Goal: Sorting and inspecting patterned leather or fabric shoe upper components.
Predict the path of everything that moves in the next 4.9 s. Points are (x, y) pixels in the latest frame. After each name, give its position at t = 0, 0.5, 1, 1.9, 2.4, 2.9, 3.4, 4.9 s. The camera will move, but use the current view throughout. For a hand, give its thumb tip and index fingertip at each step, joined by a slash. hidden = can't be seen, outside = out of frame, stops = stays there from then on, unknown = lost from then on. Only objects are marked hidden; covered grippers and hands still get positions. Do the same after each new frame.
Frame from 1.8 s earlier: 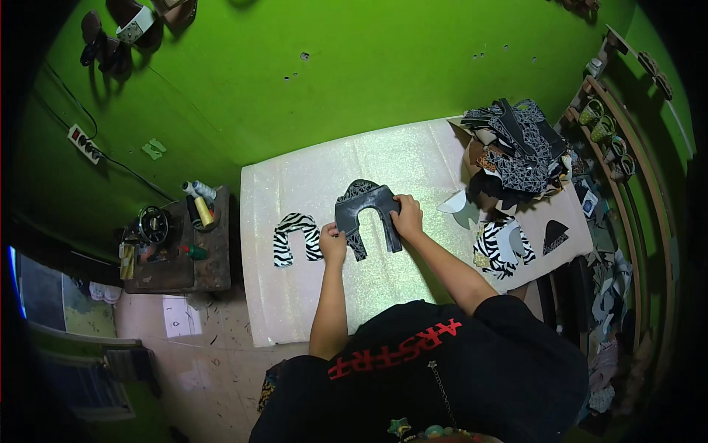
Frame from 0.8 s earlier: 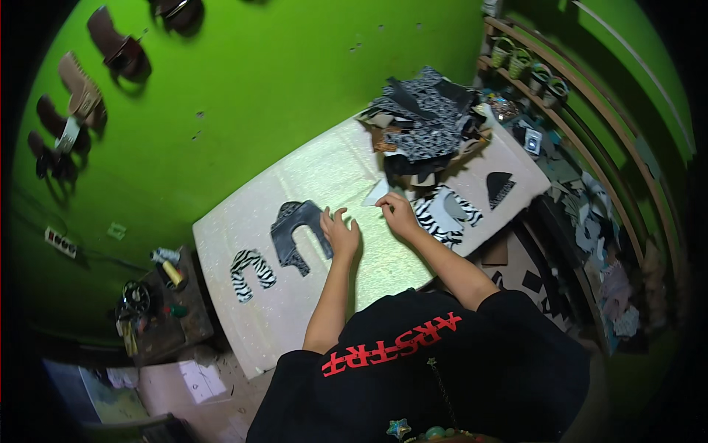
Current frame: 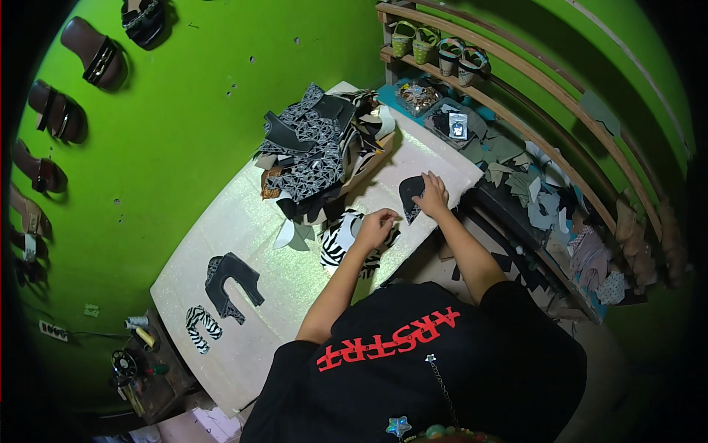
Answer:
black half-moon toe piece: (412, 189) (411, 192) (414, 191) (397, 190) (376, 199) (290, 245) (235, 271) (221, 267)
gray patterned half-moon toe piece: (414, 210) (414, 210) (404, 210) (387, 210) stops
left hand: (393, 220)/(395, 216) (412, 234)/(416, 223) (409, 216)/(399, 203) (383, 220)/(372, 209) (359, 211)/(357, 206) (280, 254)/(285, 254) (234, 289)/(234, 287) (226, 292)/(221, 290)
right hand: (417, 198)/(425, 174) (416, 201)/(426, 180) (415, 202)/(429, 182) (415, 188)/(422, 181) (395, 189)/(392, 187) (306, 242)/(308, 243) (245, 263)/(250, 260) (234, 260)/(242, 259)

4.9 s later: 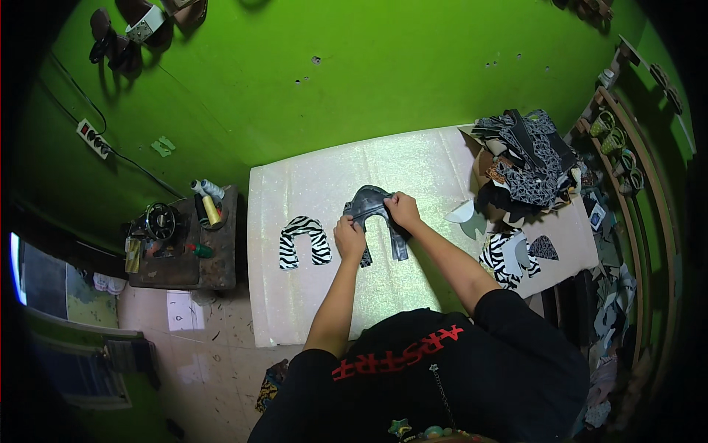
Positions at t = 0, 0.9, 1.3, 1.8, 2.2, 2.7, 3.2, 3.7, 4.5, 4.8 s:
gray patterned U-shaped shoe upper: (532, 185) (532, 185) (529, 185) (556, 171) (498, 185) (419, 194) (374, 208) stops
left hand: (356, 224)/(351, 219) (485, 204)/(483, 191) (507, 200)/(504, 188) (544, 192)/(533, 164) (469, 182)/(465, 177) (394, 214)/(386, 204) (353, 238)/(345, 226) (350, 233)/(337, 221) (367, 233)/(341, 215) (398, 233)/(376, 214)
right hand: (388, 201)/(395, 205) (532, 189)/(553, 185) (539, 188)/(544, 186) (563, 177)/(560, 171) (518, 186)/(520, 171) (443, 204)/(445, 197) (406, 216)/(408, 206) (401, 219)/(403, 209) (406, 224)/(411, 210) (449, 222)/(448, 220)

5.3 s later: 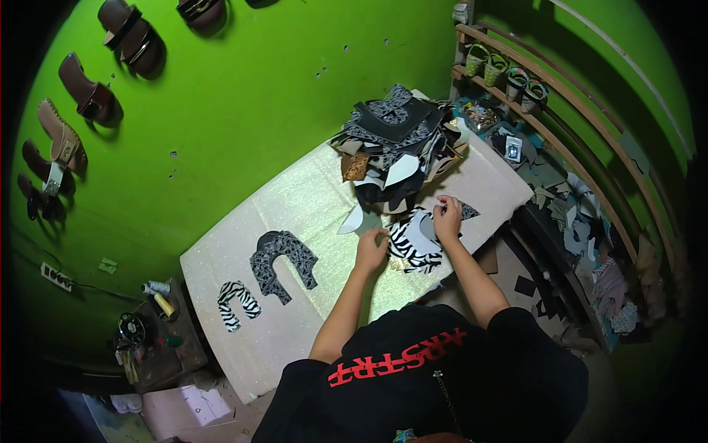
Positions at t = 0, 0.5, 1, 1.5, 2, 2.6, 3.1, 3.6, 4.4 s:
gray patterned half-moon toe piece: (466, 210) (451, 212) (448, 215) (424, 207) (337, 256) (277, 259) (269, 245) stops
left hand: (385, 239)/(384, 232) (411, 238)/(410, 231) (400, 244)/(399, 236) (375, 251)/(376, 242) (334, 250)/(342, 241) (281, 274)/(280, 269) (266, 269)/(265, 266) (271, 271)/(267, 271) (288, 271)/(273, 267)
right hand: (436, 207)/(438, 199) (451, 221)/(464, 202) (455, 214)/(460, 207) (443, 207)/(446, 204) (351, 243)/(352, 240) (292, 247)/(296, 242) (286, 243)/(286, 234) (290, 246)/(293, 232) (320, 223)/(316, 217)

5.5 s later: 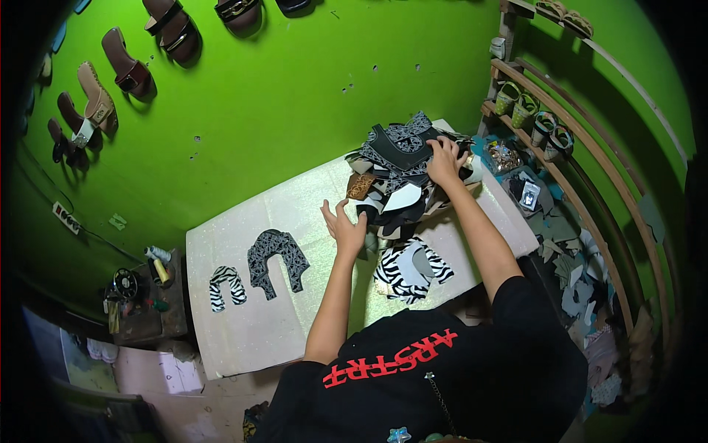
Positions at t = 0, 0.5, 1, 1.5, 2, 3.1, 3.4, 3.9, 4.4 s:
gray patterned half-moon toe piece: hidden hidden hidden hidden (351, 185) (390, 137) (380, 114) (380, 120) (395, 119)
black U-shaped shoe upper: (400, 157) (396, 160) (399, 149) (416, 119) (413, 132) (446, 116) (458, 119) (440, 131) (444, 135)
left hand: (364, 215)/(344, 202) (378, 205)/(364, 190) (387, 194)/(384, 187) (384, 199)/(386, 192) (328, 194)/(328, 190) (426, 187)/(409, 167) (413, 158)/(402, 142) (402, 148)/(392, 144) (397, 144)/(393, 143)
right hand: (433, 164)/(430, 146) (427, 169)/(422, 154) (419, 184)/(420, 162) (427, 131)/(427, 116) (421, 158)/(417, 154) (449, 140)/(452, 114) (454, 143)/(461, 119) (439, 157)/(444, 134) (442, 167)/(438, 144)

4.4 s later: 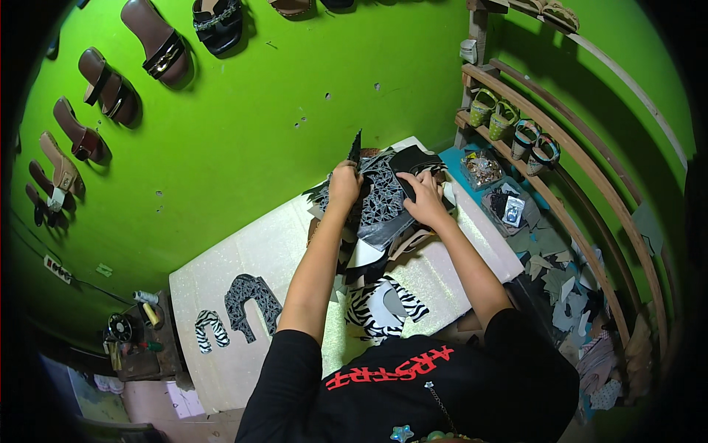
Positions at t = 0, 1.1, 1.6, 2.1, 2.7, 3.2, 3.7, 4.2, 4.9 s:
gray patterned half-moon toe piece: (355, 150) (313, 120) (241, 178) (201, 238) (178, 298) (202, 304) (217, 302) (233, 304) (238, 289)
gray patterned U-shaped shoe upper: hidden (358, 130) (284, 254) (225, 297) (239, 285) (250, 287) (259, 285) (266, 302) (266, 302)
black U-shaped shoe upper: (410, 162) (412, 167) (398, 170) (385, 180) stops
left hand: (360, 177)/(356, 176) (327, 150)/(326, 145) (255, 232)/(259, 232) (231, 284)/(225, 283) (192, 309)/(190, 303) (218, 321)/(210, 314) (228, 318)/(224, 313) (246, 318)/(236, 307) (239, 302)/(238, 297)
right hand: (408, 201)/(402, 176) (400, 199)/(393, 178) (356, 191)/(351, 181) (243, 292)/(238, 274) (256, 292)/(254, 283) (275, 301)/(277, 289) (285, 304)/(286, 291) (252, 311)/(259, 312) (258, 287)/(260, 280)

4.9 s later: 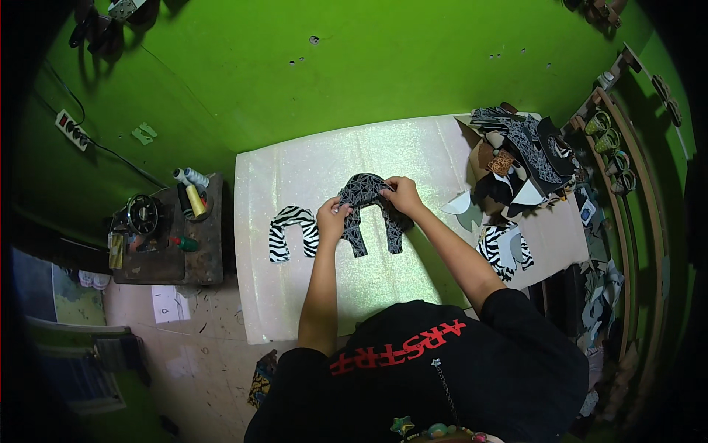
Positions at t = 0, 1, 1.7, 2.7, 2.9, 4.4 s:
left hand: (348, 206)/(344, 199) (347, 204)/(350, 199) (376, 222)/(355, 204) (540, 187)/(534, 162) (536, 183)/(532, 157) (540, 184)/(535, 152)
right hand: (382, 194)/(384, 187) (384, 195)/(397, 181) (433, 204)/(432, 198) (539, 164)/(549, 146) (556, 154)/(565, 142) (560, 180)/(560, 174)

